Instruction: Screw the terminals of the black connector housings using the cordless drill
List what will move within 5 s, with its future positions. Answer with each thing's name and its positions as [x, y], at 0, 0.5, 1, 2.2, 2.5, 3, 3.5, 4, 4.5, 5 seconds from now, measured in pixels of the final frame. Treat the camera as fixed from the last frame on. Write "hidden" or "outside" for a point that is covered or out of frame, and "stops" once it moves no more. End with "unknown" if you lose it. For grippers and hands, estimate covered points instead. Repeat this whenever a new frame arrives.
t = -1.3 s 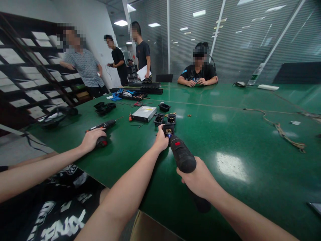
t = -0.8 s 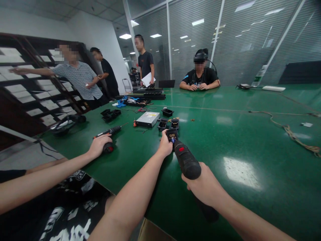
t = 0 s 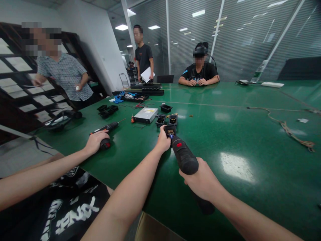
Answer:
black cordless drill with red switch: [185, 159] [185, 160] [187, 160] [188, 161] [189, 161] [189, 162] stops

